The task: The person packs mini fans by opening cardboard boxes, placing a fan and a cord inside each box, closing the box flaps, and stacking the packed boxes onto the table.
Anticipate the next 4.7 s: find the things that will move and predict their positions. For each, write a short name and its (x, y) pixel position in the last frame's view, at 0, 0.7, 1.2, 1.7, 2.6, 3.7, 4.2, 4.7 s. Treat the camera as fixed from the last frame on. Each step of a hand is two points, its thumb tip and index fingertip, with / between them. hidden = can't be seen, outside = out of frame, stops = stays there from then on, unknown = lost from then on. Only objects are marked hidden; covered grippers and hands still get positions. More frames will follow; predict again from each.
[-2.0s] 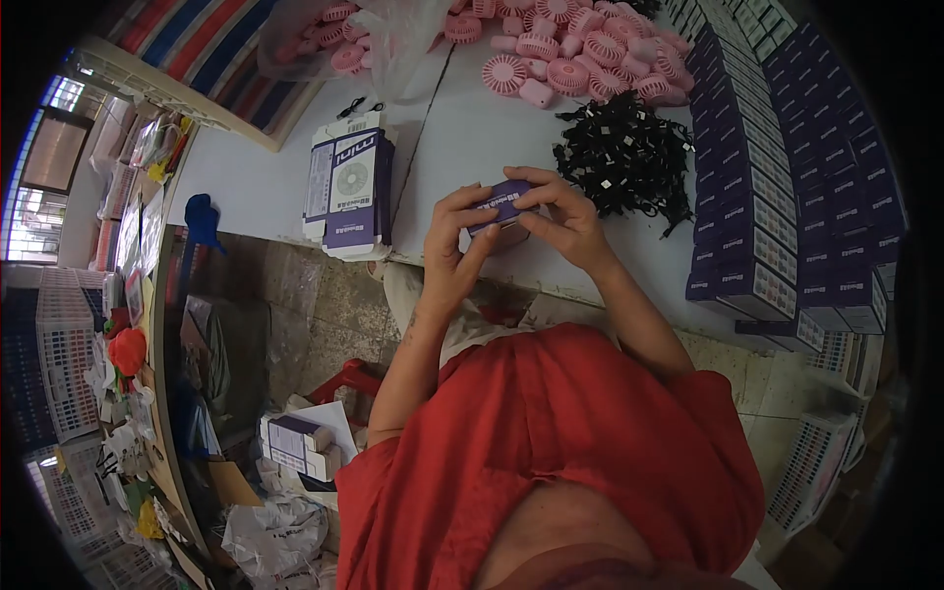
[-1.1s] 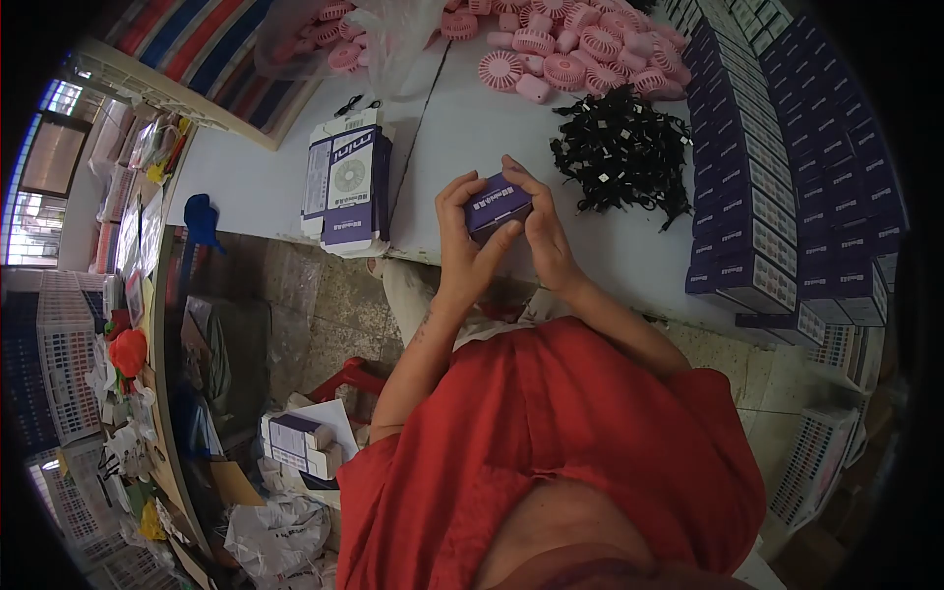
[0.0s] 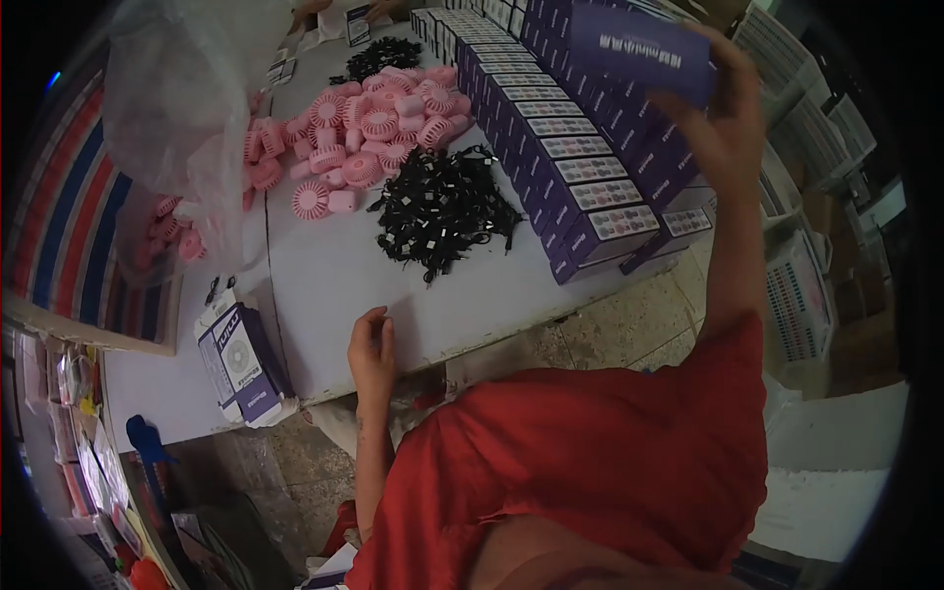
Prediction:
purple mini fan box: (643, 53) outside outside outside outside stops
purple mini fan box: (239, 358) (239, 358) (239, 358) (239, 358) (239, 358) (310, 282) (365, 299) (363, 300)
left hand: (388, 322)/(384, 312) (379, 338)/(375, 322) (380, 343)/(377, 323) (382, 343)/(378, 322) (365, 332)/(356, 316) (317, 312)/(271, 296) (352, 320)/(319, 304) (334, 304)/(320, 282)
right hand: (655, 112)/(683, 38) outside outside outside (364, 73)/(338, 73) (330, 296)/(316, 223) (367, 288)/(360, 260) (371, 290)/(368, 273)

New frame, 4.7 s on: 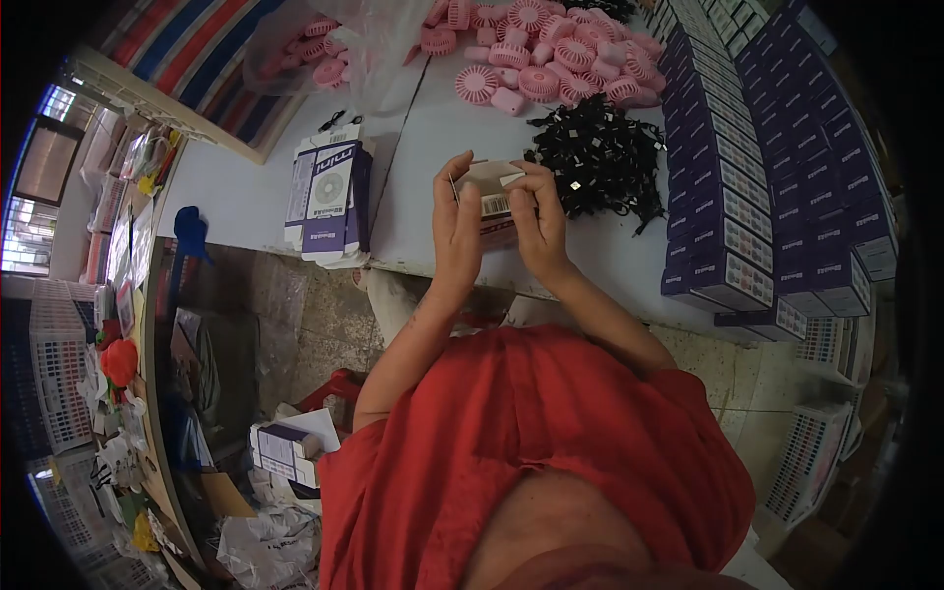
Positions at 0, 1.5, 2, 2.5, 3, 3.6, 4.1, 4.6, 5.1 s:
purple mini fan box: (491, 199) (461, 171) (428, 218) (432, 216) (446, 205) (476, 207) (488, 210) (483, 218) (487, 208)
pink mini fan: (484, 87) (484, 87) (472, 92) (473, 92) (485, 97) (467, 215) (481, 230) (481, 230) (481, 216)
black cord: hidden hidden hidden hidden hidden (540, 152) (528, 135) (498, 197) (491, 198)
left hand: (471, 187)/(465, 159) (433, 194)/(401, 155) (372, 198)/(371, 184) (405, 205)/(385, 182) (443, 196)/(405, 158) (494, 232)/(454, 169) (506, 242)/(470, 180) (511, 246)/(474, 173) (489, 215)/(459, 165)
right hand: (514, 194)/(518, 177) (505, 170)/(486, 141) (480, 128)/(482, 101) (457, 144)/(451, 123) (537, 84)/(532, 67) (534, 159)/(530, 143) (546, 147)/(541, 132) (504, 222)/(498, 217) (517, 193)/(501, 174)

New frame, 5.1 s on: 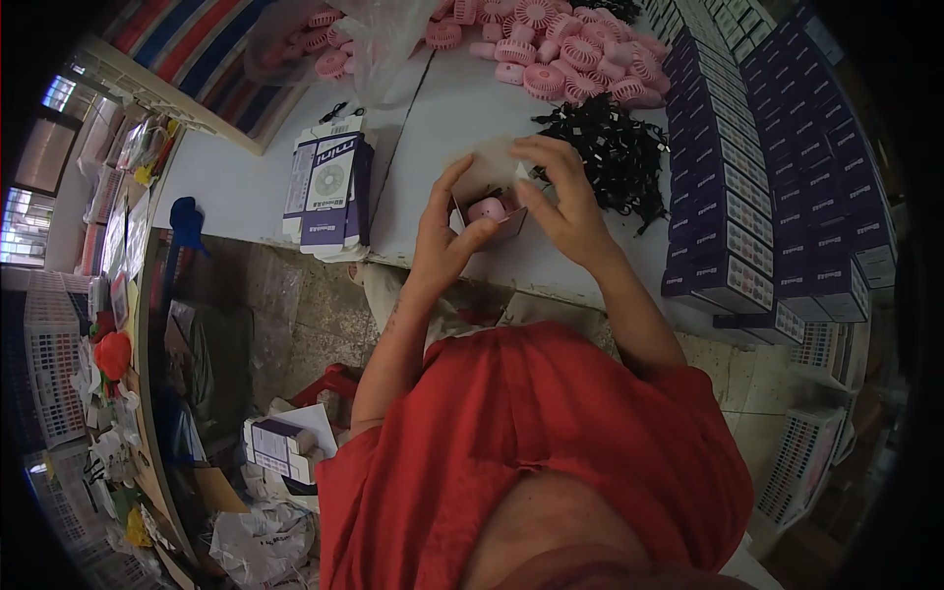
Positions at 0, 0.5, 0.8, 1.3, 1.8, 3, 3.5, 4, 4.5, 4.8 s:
purple mini fan box: (491, 204) (495, 201) (493, 204) (490, 200) (493, 204) (717, 40) (713, 7) hidden hidden hidden
left hand: (495, 211)/(466, 160) (492, 210)/(486, 186) (487, 212)/(485, 196) (500, 216)/(489, 199) (505, 219)/(477, 180) (386, 214)/(379, 198) (359, 210)/(353, 196) (361, 167)/(343, 147) (347, 171)/(307, 152) (371, 182)/(317, 155)
right hand: (524, 189)/(508, 170) (512, 204)/(509, 181) (517, 202)/(514, 186) (503, 216)/(505, 198) (525, 206)/(510, 174) (731, 42)/(709, 12) (730, 13)/outside unknown

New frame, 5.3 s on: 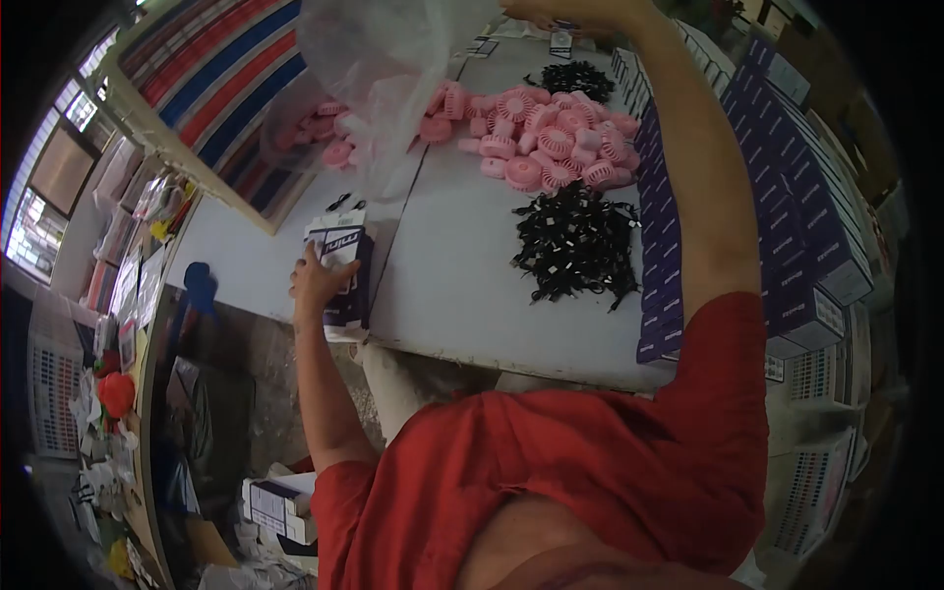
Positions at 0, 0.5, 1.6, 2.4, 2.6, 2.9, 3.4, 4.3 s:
purple mini fan box: (338, 265) (350, 244) (480, 289) (490, 294) (499, 293) (496, 288) (439, 291) (426, 288)
pink mini fan: (516, 173) (516, 173) (516, 173) (516, 173) (516, 173) (516, 173) (516, 173) (452, 190)
left hand: (358, 266)/(308, 242) (370, 265)/(304, 218) (457, 288)/(457, 274) (476, 288)/(476, 254) (495, 308)/(484, 266) (490, 317)/(477, 271) (397, 275)/(379, 252) (422, 287)/(390, 258)
right hand: (548, 21)/outside (489, 252)/(473, 214) (491, 287)/(495, 270) (505, 278)/(493, 261) (510, 279)/(503, 265) (515, 272)/(508, 257) (470, 276)/(448, 239) (462, 165)/(455, 141)

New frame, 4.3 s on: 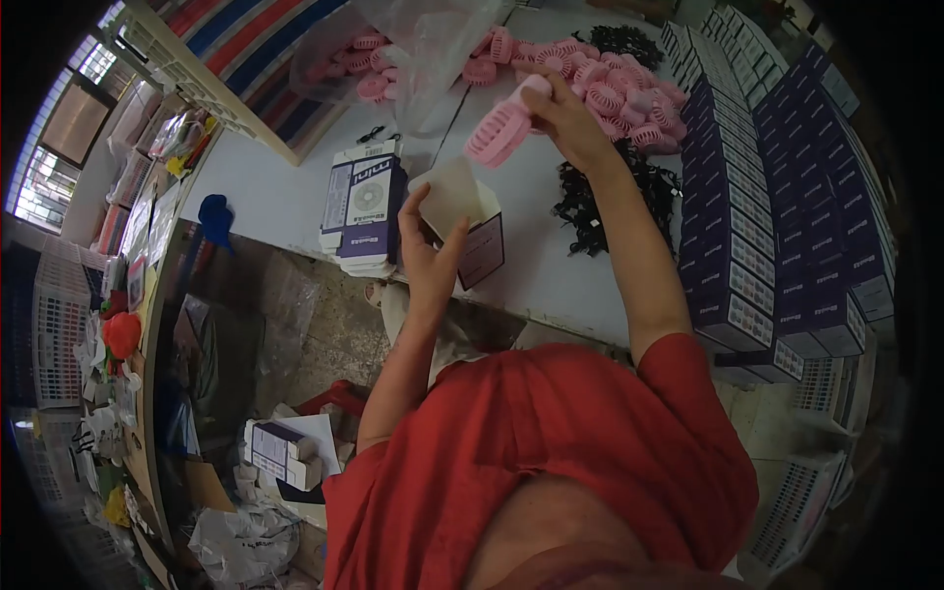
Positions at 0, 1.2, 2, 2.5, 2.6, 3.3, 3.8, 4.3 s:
purple mini fan box: (465, 224) (512, 233) (724, 448) (706, 462) (714, 446) (679, 369) (649, 333) (559, 259)
pink mini fan: (506, 124) (504, 247) hidden hidden hidden hidden hidden (552, 268)
left hand: (465, 220)/(431, 187) (516, 252)/(493, 205) (642, 417)/(707, 369) (630, 426)/(691, 381) (625, 404)/(681, 346) (555, 262)/(557, 217) (530, 246)/(521, 202) (492, 237)/(522, 197)
right hand: (521, 98)/(513, 75) (578, 203)/(581, 196) (648, 401)/(657, 400) (626, 416)/(632, 409) (615, 391)/(621, 382) (545, 296)/(551, 291) (535, 287)/(541, 276) (590, 251)/(570, 223)

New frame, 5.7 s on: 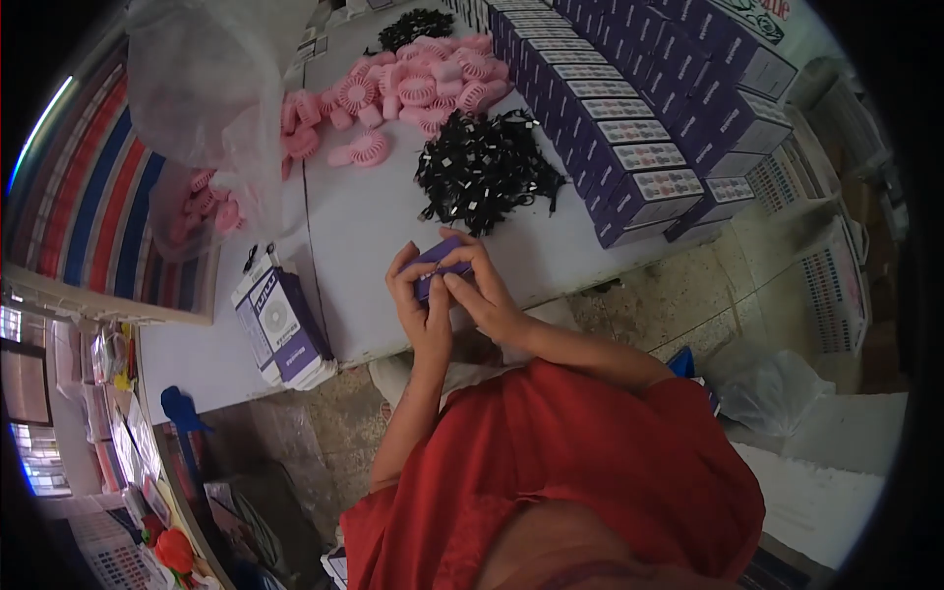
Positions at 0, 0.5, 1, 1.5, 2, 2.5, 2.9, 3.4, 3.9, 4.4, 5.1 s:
purple mini fan box: (441, 268) (435, 270) (518, 186) outside outside outside stops
left hand: (440, 278)/(433, 267) (446, 277)/(424, 256) (418, 280)/(408, 262) (441, 291)/(430, 273) (436, 290)/(426, 271) (422, 300)/(415, 282) (240, 331)/(234, 338) (292, 318)/(253, 309) unknown
right hand: (450, 281)/(447, 261) (456, 283)/(446, 244) (559, 217)/(547, 140) unknown

